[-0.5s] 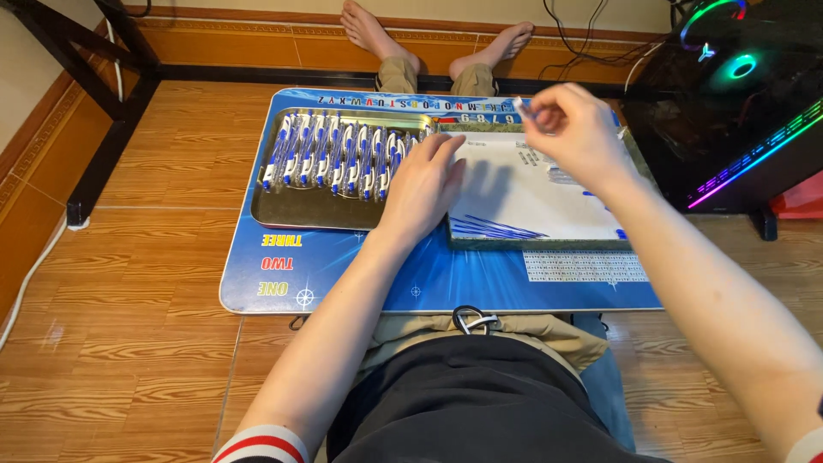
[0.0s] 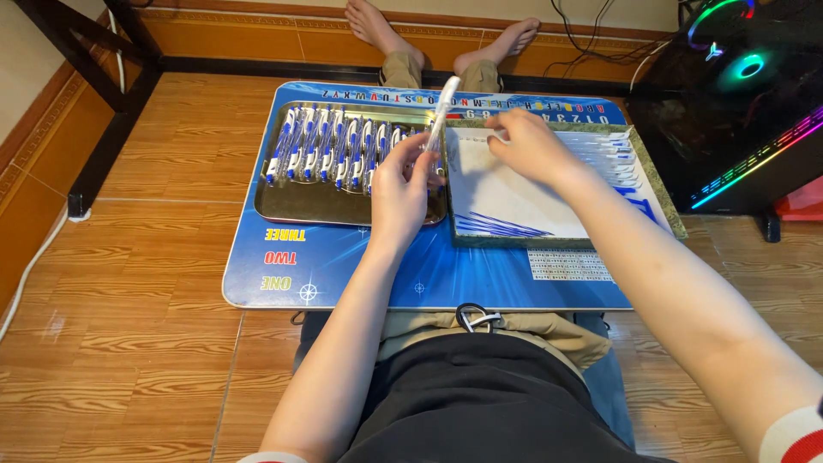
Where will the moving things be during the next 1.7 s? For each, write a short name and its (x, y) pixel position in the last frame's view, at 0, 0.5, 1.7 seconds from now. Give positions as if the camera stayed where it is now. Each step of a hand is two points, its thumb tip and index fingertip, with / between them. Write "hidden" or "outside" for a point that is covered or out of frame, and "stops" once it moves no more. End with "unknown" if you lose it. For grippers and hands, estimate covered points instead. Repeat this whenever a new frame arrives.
clear and white pen barrel: (438, 120) (416, 129) (453, 153)
left hand: (428, 156)/(428, 135) (424, 168)/(419, 135) (459, 159)/(471, 122)
right hand: (493, 139)/(491, 127) (486, 142)/(485, 144) (497, 146)/(501, 137)

